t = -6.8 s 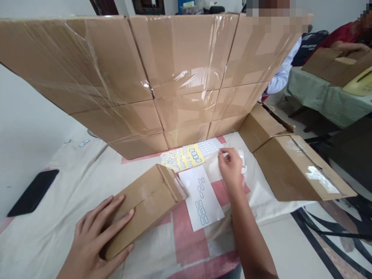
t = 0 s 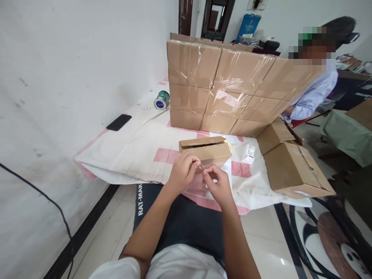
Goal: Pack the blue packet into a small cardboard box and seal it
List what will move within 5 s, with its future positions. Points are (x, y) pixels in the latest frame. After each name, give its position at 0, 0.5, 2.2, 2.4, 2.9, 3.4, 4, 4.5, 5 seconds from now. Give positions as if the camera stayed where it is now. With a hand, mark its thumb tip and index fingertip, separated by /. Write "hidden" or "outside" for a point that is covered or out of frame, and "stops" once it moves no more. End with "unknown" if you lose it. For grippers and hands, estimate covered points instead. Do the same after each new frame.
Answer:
small cardboard box: (205, 150) (205, 150) (205, 150) (202, 153) (201, 152) (199, 153) (198, 154) (198, 153) (198, 150)
strip of clear tape: (201, 167) (194, 169) (194, 152) (192, 147) (193, 149) (190, 146) (190, 146) (190, 146) (185, 148)
left hand: (200, 162)/(199, 168) (193, 163)/(188, 159) (188, 158)/(190, 158) (188, 146)/(189, 144) (194, 146)/(190, 137) (194, 149)/(190, 136) (192, 149)/(187, 131) (190, 140)/(189, 141) (185, 145)/(178, 135)
right hand: (203, 172)/(205, 179) (195, 170)/(197, 176) unknown

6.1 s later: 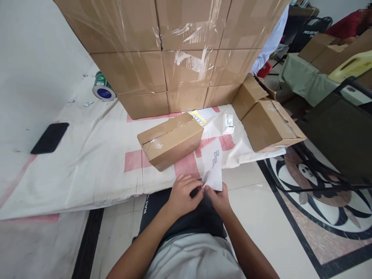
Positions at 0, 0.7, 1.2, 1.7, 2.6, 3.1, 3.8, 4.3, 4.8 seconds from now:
small cardboard box: (171, 140) (171, 140) (171, 140) (171, 140) (167, 149) (205, 155) (275, 131) (259, 105) (258, 103)
white label sheet: (212, 164) (211, 154) (213, 147) stops
small white sticker: (204, 185) (190, 173) (192, 174) hidden hidden hidden hidden hidden hidden
left hand: (203, 188)/(204, 188) (184, 171)/(186, 178) (186, 172)/(188, 176) (174, 164)/(171, 163) (145, 158)/(134, 146) (148, 163)/(142, 150) (155, 167)/(154, 159) (154, 165)/(154, 158) (135, 129)/(137, 130)
right hand: (205, 186)/(207, 191) (218, 166)/(223, 172) (205, 171)/(201, 172) (208, 150)/(205, 152) (188, 176)/(194, 154) (217, 181)/(230, 150) (268, 148)/(296, 141) (254, 123)/(282, 115) (179, 132)/(182, 134)

